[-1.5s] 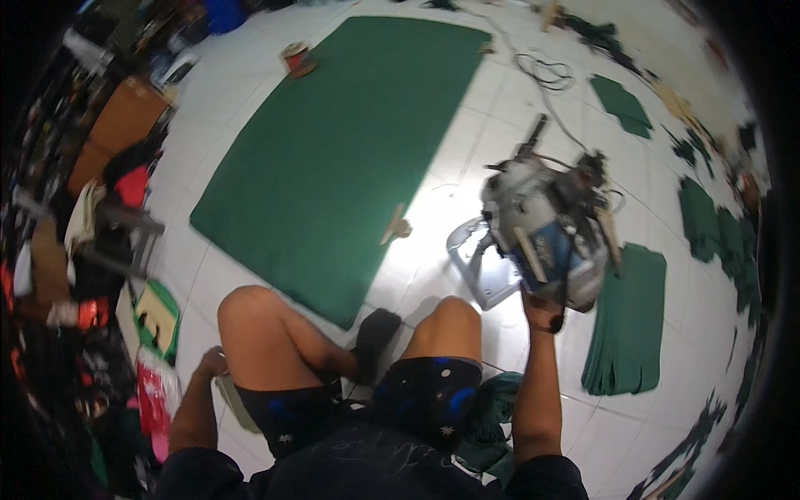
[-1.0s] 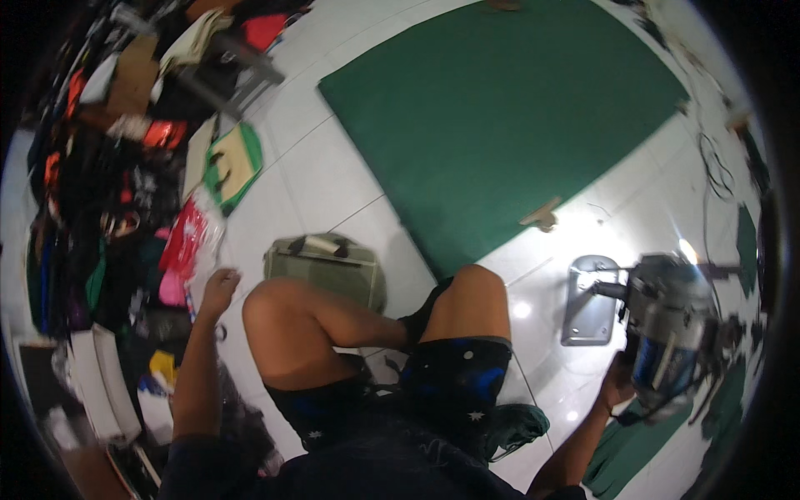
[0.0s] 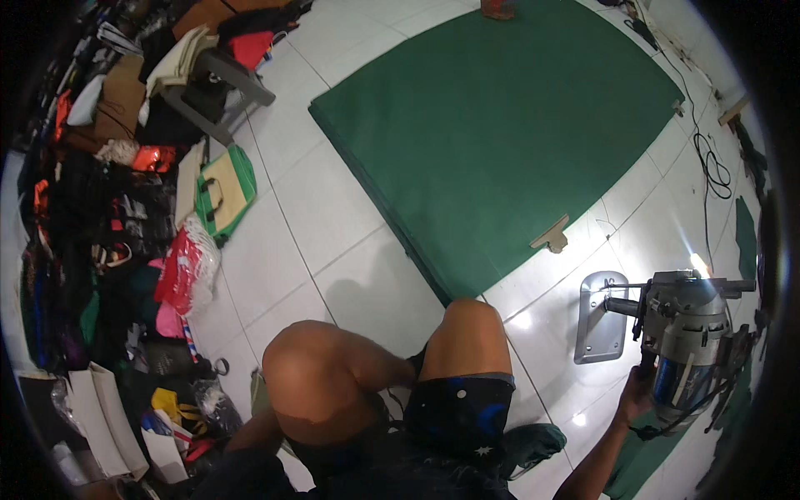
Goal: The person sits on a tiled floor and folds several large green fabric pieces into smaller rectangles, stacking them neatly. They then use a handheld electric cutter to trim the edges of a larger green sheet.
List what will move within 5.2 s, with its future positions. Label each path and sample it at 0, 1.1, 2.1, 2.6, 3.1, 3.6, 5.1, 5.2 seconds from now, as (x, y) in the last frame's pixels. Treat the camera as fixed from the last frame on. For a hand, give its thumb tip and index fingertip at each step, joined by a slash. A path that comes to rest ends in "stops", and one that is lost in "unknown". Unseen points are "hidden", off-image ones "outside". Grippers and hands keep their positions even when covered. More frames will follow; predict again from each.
electric fabric cutting machine: (678, 332) (642, 411) (615, 361) (633, 408) (628, 408) (620, 386) (617, 395) (617, 395)
left hand: (316, 371)/(317, 358) (397, 201)/(401, 169) (373, 154)/(369, 157) (363, 161)/(365, 163) (367, 170)/(369, 170) (340, 193)/(348, 182) (432, 304)/(451, 299) (429, 305)/(448, 296)
right hand: (638, 369)/(649, 365) (594, 412)/(608, 413) (594, 406)/(621, 407) (578, 402)/(586, 413) (567, 400)/(578, 413) (557, 400)/(575, 401) (558, 238)/(563, 250) (563, 234)/(559, 244)

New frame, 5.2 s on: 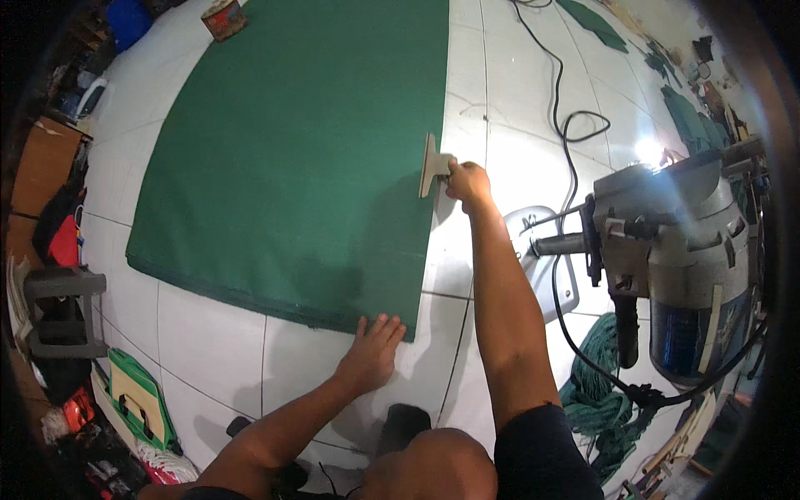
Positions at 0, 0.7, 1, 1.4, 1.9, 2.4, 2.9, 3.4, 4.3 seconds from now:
large metal bulldog clip: (434, 165) (428, 216) (420, 274) (420, 273) (419, 273) (426, 259) (425, 236) (433, 249) (433, 249)
right hand: (450, 159)/(454, 172) (445, 211)/(448, 225) (436, 267)/(437, 277) (437, 256)/(447, 267) (433, 264)/(439, 273) (442, 259)/(440, 274) (440, 236)/(447, 248) (586, 362)/(599, 353) (714, 347)/(715, 345)

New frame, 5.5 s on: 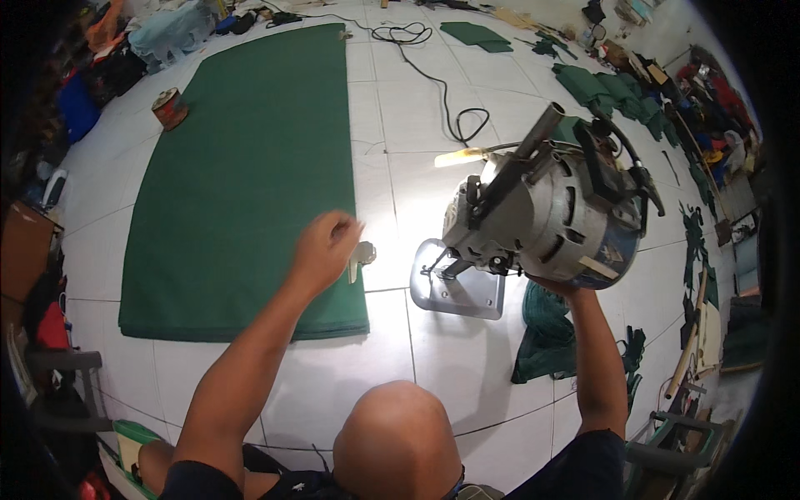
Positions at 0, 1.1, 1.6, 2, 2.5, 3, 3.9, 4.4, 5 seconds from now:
electric fabric cutting machine: (540, 219) (542, 217) (555, 213) (548, 211) (546, 215) (549, 213) (552, 214) (556, 212) (558, 211)
left hand: (359, 226)/(352, 228) (467, 189)/(434, 181) (476, 200)/(435, 181) (472, 198)/(431, 188) (473, 195)/(433, 182) (472, 195)/(432, 182) (478, 190)/(431, 162) stops
right hand: (529, 265)/(527, 252) (532, 268)/(532, 251) (539, 270)/(538, 252) (533, 265)/(533, 246) (533, 265)/(534, 247) (535, 265)/(535, 246) (538, 267)/(536, 247) (534, 269)/(536, 243) (534, 272)/(539, 238)

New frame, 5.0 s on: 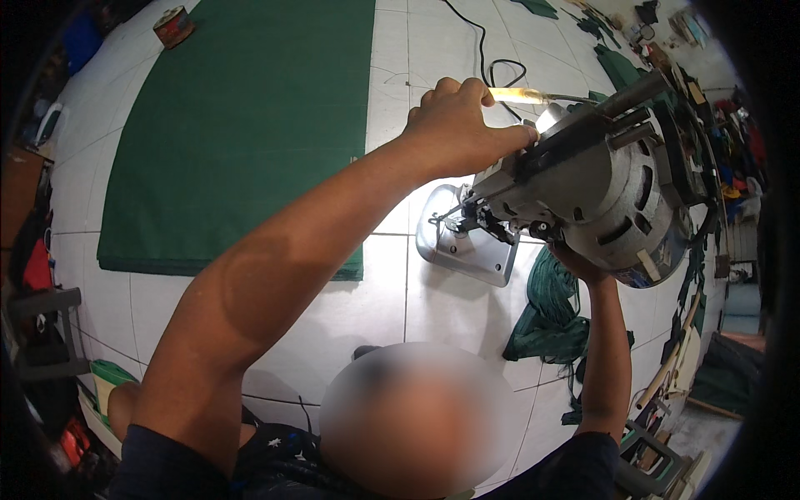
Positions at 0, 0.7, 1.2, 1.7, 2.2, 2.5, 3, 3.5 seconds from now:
left hand: (529, 144)/(476, 102) (521, 152)/(469, 110) (525, 154)/(469, 118) (525, 154)/(470, 122) (527, 150)/(469, 121) (525, 149)/(466, 121) (533, 148)/(476, 119) (302, 237)/(292, 239)
right hand: (548, 247)/(560, 213) (555, 241)/(561, 220) (554, 239)/(561, 215) (552, 239)/(558, 215) (548, 244)/(556, 211) (547, 246)/(554, 213) (551, 242)/(560, 212) (550, 256)/(554, 237)

